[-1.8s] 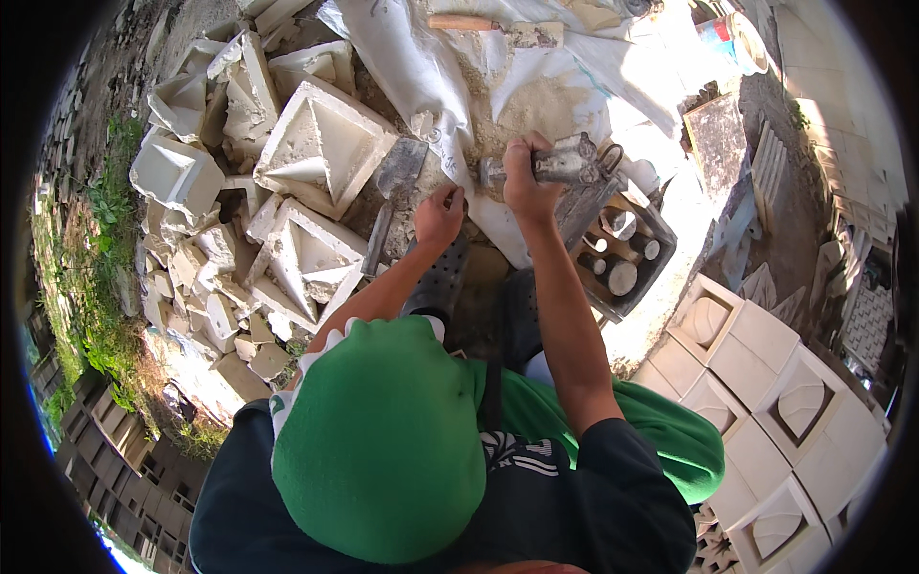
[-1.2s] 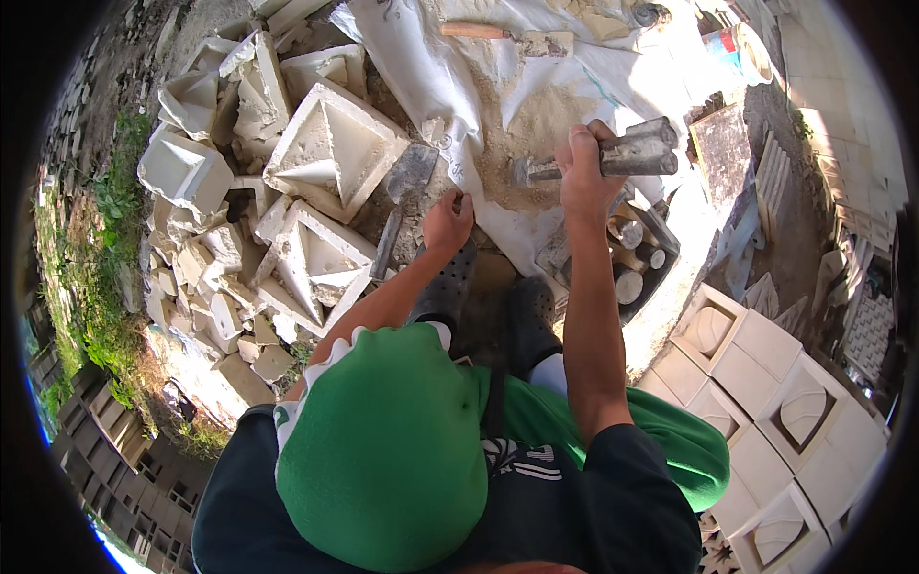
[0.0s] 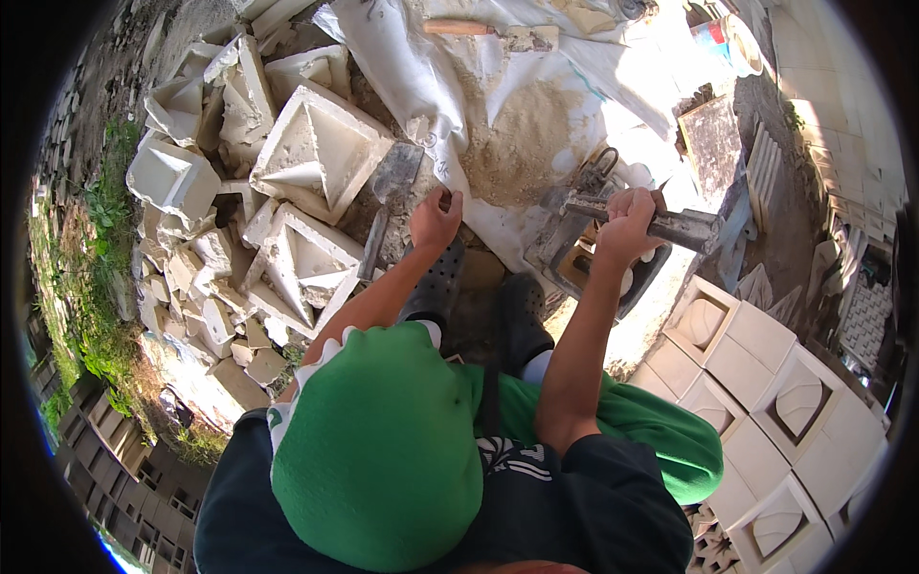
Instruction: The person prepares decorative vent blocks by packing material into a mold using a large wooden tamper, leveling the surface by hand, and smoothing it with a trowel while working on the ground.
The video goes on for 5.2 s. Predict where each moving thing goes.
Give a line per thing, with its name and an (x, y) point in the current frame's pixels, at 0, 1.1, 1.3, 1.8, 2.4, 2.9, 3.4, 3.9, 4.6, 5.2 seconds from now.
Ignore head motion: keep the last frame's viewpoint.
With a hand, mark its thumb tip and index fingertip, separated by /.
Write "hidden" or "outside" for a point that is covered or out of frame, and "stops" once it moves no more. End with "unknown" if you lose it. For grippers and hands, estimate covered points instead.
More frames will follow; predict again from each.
large wooden tamper: (632, 220) (633, 201) (573, 167) (558, 144) (534, 122) (534, 124) (558, 154) (534, 156) (587, 184) (609, 180)
right hand: (637, 189)/(638, 211) (635, 161)/(633, 193) (556, 136)/(566, 164) (536, 116)/(540, 139) (500, 105)/(517, 130) (503, 104)/(516, 129) (527, 134)/(533, 152) (504, 139)/(513, 160) (569, 154)/(585, 184) (602, 144)/(614, 176)

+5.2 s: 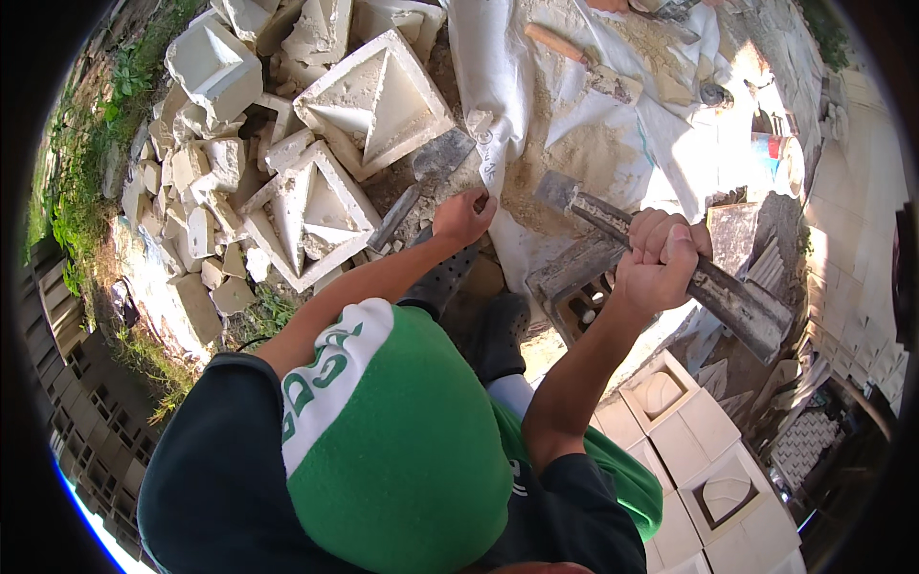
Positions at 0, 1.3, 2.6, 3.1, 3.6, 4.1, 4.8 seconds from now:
large wooden tamper: (661, 255) (594, 195) (682, 281) (630, 255) (680, 265) (670, 249) (601, 233)
left hand: (493, 204)/(485, 205) (495, 199)/(487, 198) (495, 182)/(498, 179) (486, 205)/(475, 203) (490, 209)/(478, 208) (491, 211)/(481, 207) (494, 209)/(486, 206)
right hand: (669, 223)/(665, 253) (575, 169)/(574, 189) (708, 267)/(692, 291) (649, 230)/(645, 239) (741, 270)/(721, 297) (728, 240)/(712, 273) (660, 218)/(652, 248)

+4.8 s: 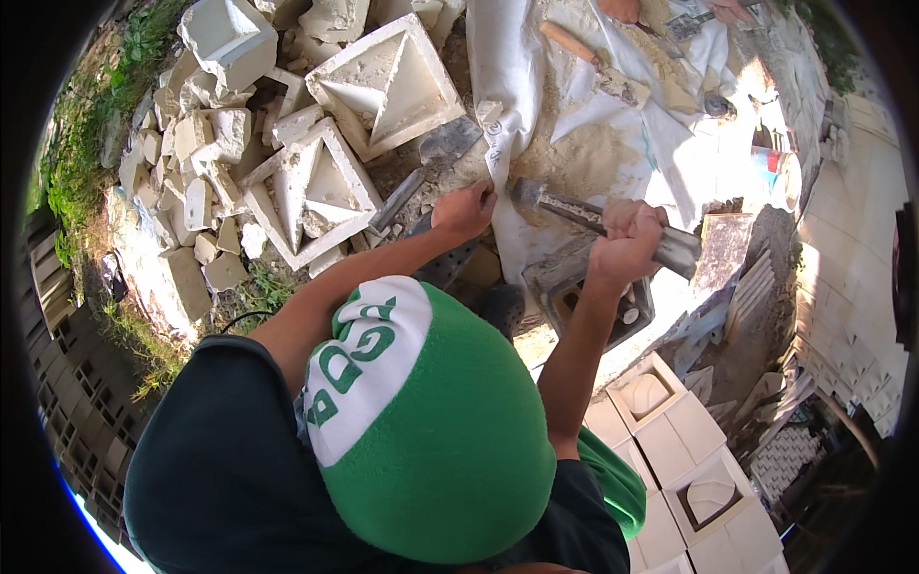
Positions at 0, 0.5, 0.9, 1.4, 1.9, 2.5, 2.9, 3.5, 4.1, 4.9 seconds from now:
large wooden tamper: (606, 224) (610, 231) (640, 245) (651, 234) (663, 235) (675, 184) (621, 212) (634, 186) (628, 192) (664, 216)
right hand: (664, 213)/(655, 242) (645, 212)/(634, 240) (669, 218)/(658, 248) (677, 198)/(671, 234) (681, 188)/(675, 220) (706, 160)/(702, 185) (646, 197)/(642, 219) (657, 159)/(659, 173) (638, 158)/(633, 180) (670, 180)/(667, 211)

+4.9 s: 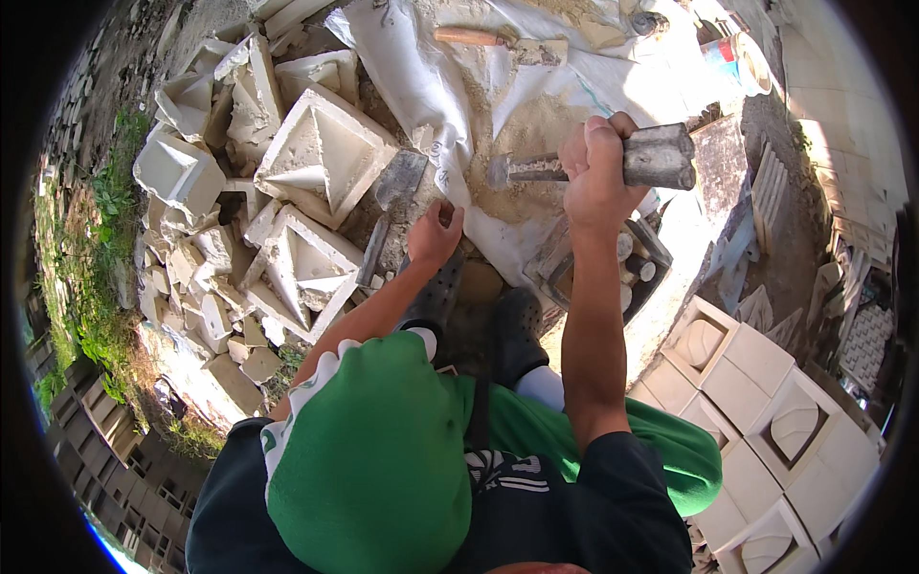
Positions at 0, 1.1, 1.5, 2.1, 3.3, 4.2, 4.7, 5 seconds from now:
large wooden tamper: (595, 164) (560, 148) (620, 221) (567, 208) (635, 203) (627, 201) (595, 186) (562, 186)
left hand: (463, 211)/(451, 215) (411, 136)/(401, 125) (333, 118)/(325, 95) (425, 104)/(421, 85) (434, 210)/(439, 197) (452, 218)/(445, 209) (446, 212)/(440, 203) (440, 213)/(435, 203)
right hand: (582, 123)/(595, 157) (530, 138)/(526, 162) (611, 181)/(600, 199) (541, 180)/(544, 207) (627, 162)/(639, 200) (620, 162)/(635, 200) (589, 147)/(600, 179) (560, 159)/(571, 187)

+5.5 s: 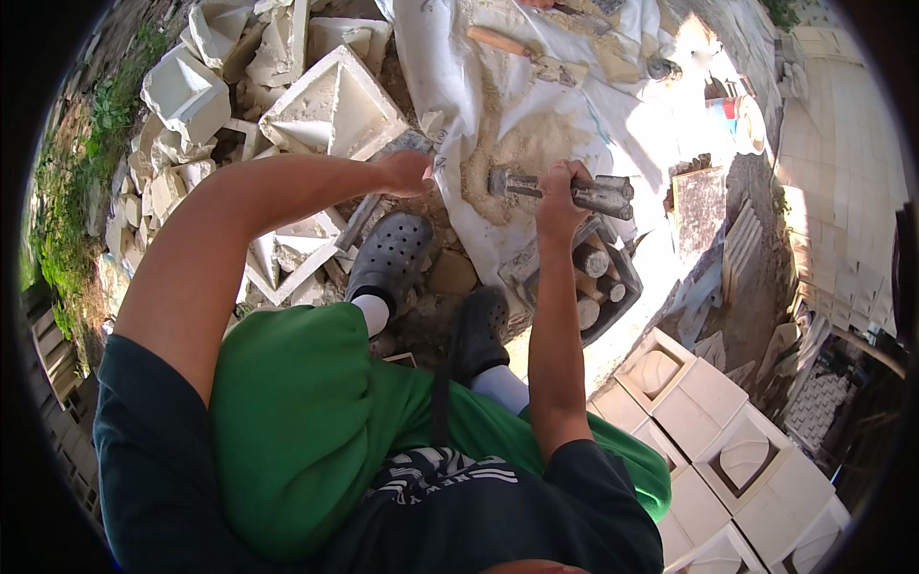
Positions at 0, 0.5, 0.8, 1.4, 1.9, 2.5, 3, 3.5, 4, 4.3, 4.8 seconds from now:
large wooden tamper: (563, 189) (553, 193) (591, 201) (585, 199) (565, 176) (530, 173) (535, 177) (544, 181) (546, 191) (611, 195) (605, 167)
left hand: (430, 188)/(425, 178) (437, 185)/(433, 176) (440, 183)/(432, 174) (426, 180)/(424, 173) (422, 186)/(424, 178) (406, 183)/(408, 176) (420, 190)/(427, 184) (407, 199)/(412, 197) (414, 198)/(411, 193) (417, 199)/(416, 193) (409, 199)/(412, 192)
right hand: (570, 164)/(573, 191) (565, 165)/(568, 194) (591, 167)/(596, 198) (575, 161)/(575, 190) (542, 137)/(553, 166) (524, 146)/(534, 173) (519, 148)/(527, 169) (542, 153)/(546, 176) (541, 160)/(546, 185) (593, 148)/(601, 186) (586, 124)/(590, 156)

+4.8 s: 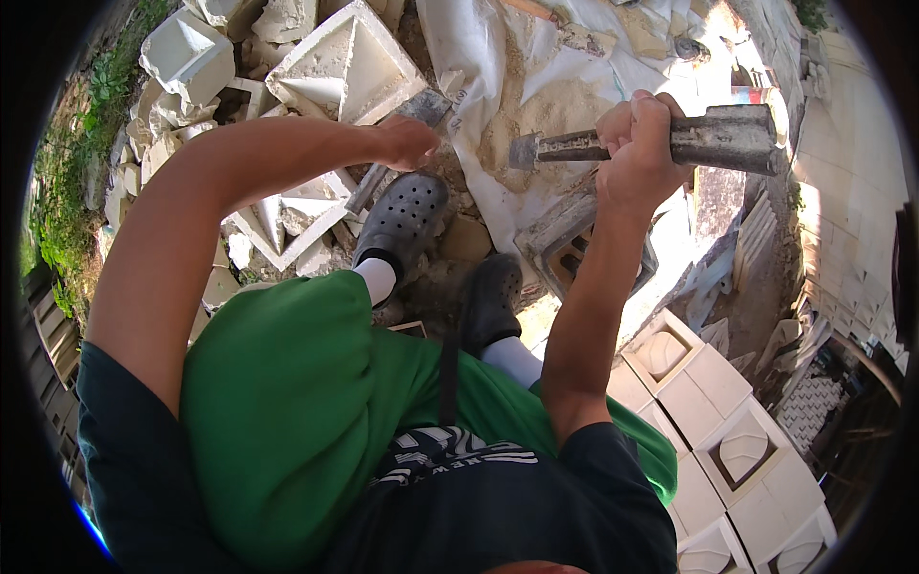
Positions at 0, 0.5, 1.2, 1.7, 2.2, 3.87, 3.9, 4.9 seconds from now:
large wooden tamper: (646, 143) (639, 164) (587, 174) (596, 162) (658, 197) (623, 144) (632, 146) (603, 151)
right hand: (629, 96)/(630, 129) (619, 117)/(629, 160) (588, 134)/(582, 162) (589, 120)/(592, 155) (663, 166)/(662, 189) (609, 108)/(616, 130) (625, 107)/(631, 133) (588, 123)/(589, 147)

